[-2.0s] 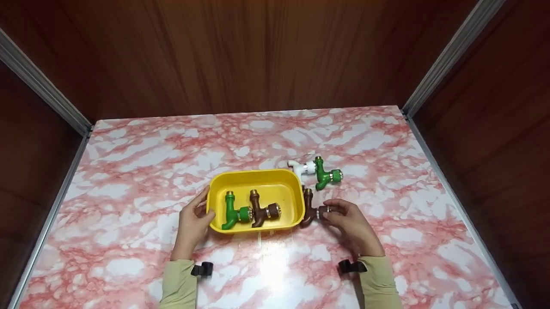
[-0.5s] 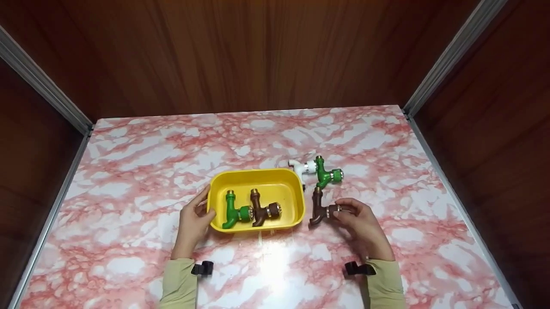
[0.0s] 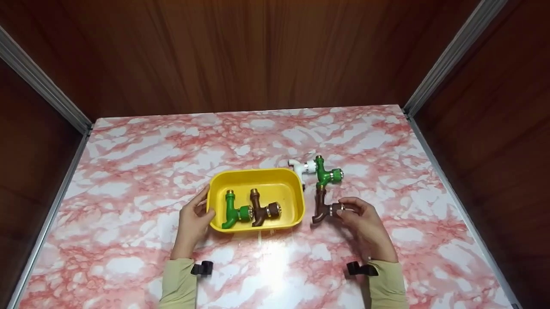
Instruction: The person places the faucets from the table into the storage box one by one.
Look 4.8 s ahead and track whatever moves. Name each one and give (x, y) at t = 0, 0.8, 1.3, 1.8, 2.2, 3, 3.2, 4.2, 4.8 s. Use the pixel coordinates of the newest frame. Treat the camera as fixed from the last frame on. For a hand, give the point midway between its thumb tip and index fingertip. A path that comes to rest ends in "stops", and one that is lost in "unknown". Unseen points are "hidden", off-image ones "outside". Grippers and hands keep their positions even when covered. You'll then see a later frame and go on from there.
brown faucet: (323, 209) (324, 208) (324, 207) (323, 205) (321, 204) (318, 202) (318, 200) (302, 202) (297, 201)
right hand: (342, 205) (343, 204) (344, 203) (343, 201) (341, 201) (338, 197) (338, 196) (322, 197) (317, 196)

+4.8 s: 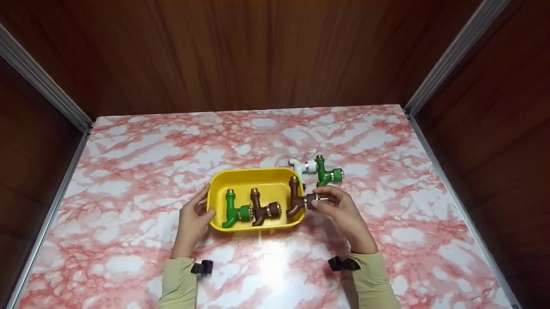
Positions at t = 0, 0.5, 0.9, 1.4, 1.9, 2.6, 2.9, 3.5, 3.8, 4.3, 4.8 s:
brown faucet: (297, 201) (289, 200) (285, 200) (273, 202) (265, 202) (255, 205) (251, 206) (246, 208) (244, 209) (240, 209) (238, 210)
right hand: (318, 196) (309, 194) (304, 194) (292, 195) (284, 195) (273, 197) (268, 198) (263, 201) (261, 201) (256, 201) (254, 202)

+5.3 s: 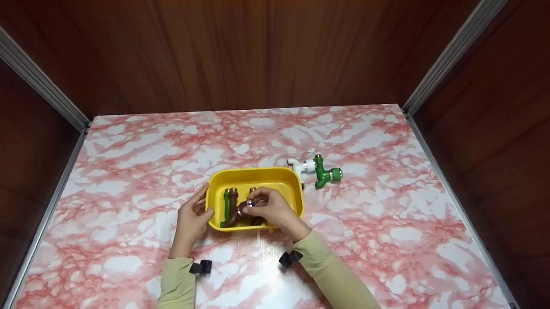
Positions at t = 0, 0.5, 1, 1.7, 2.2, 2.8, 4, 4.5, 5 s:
right hand: (249, 203) (249, 205) (249, 208) (249, 208) (249, 209) (252, 198) (277, 189) (288, 187) (295, 186)

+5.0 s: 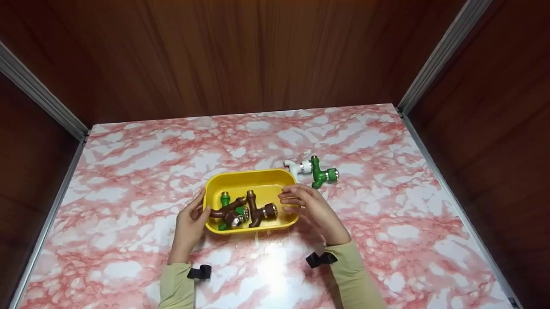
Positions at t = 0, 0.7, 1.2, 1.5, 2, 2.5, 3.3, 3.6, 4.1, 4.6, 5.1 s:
right hand: (290, 187) (301, 185) (311, 182) (317, 181) (326, 182) (333, 183) (343, 184) (346, 184) (353, 183) (354, 179) (354, 172)

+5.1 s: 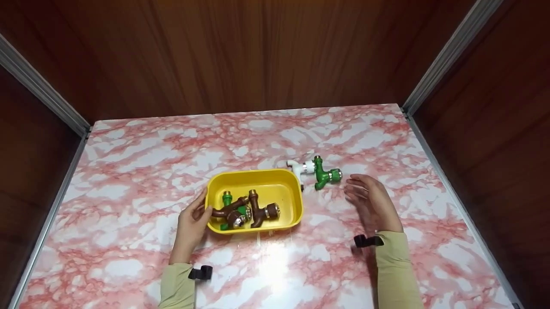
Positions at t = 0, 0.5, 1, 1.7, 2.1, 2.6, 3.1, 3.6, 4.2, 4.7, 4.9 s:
right hand: (358, 173) (356, 170) (353, 166) (351, 163) (349, 164) (346, 163) (345, 164) (341, 167) stops

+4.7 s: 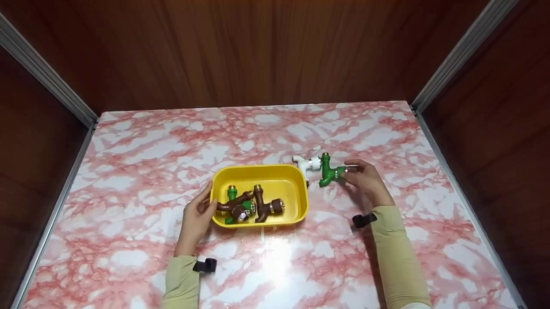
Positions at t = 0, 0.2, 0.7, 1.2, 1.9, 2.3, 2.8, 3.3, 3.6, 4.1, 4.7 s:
green faucet: (329, 173) (330, 174) (330, 174) (330, 173) (332, 179) (334, 182) (335, 183) (333, 182) (329, 181) (323, 181) (309, 185)
right hand: (347, 167) (346, 167) (345, 166) (346, 167) (348, 173) (351, 177) (352, 178) (351, 177) (346, 176) (340, 176) (327, 179)

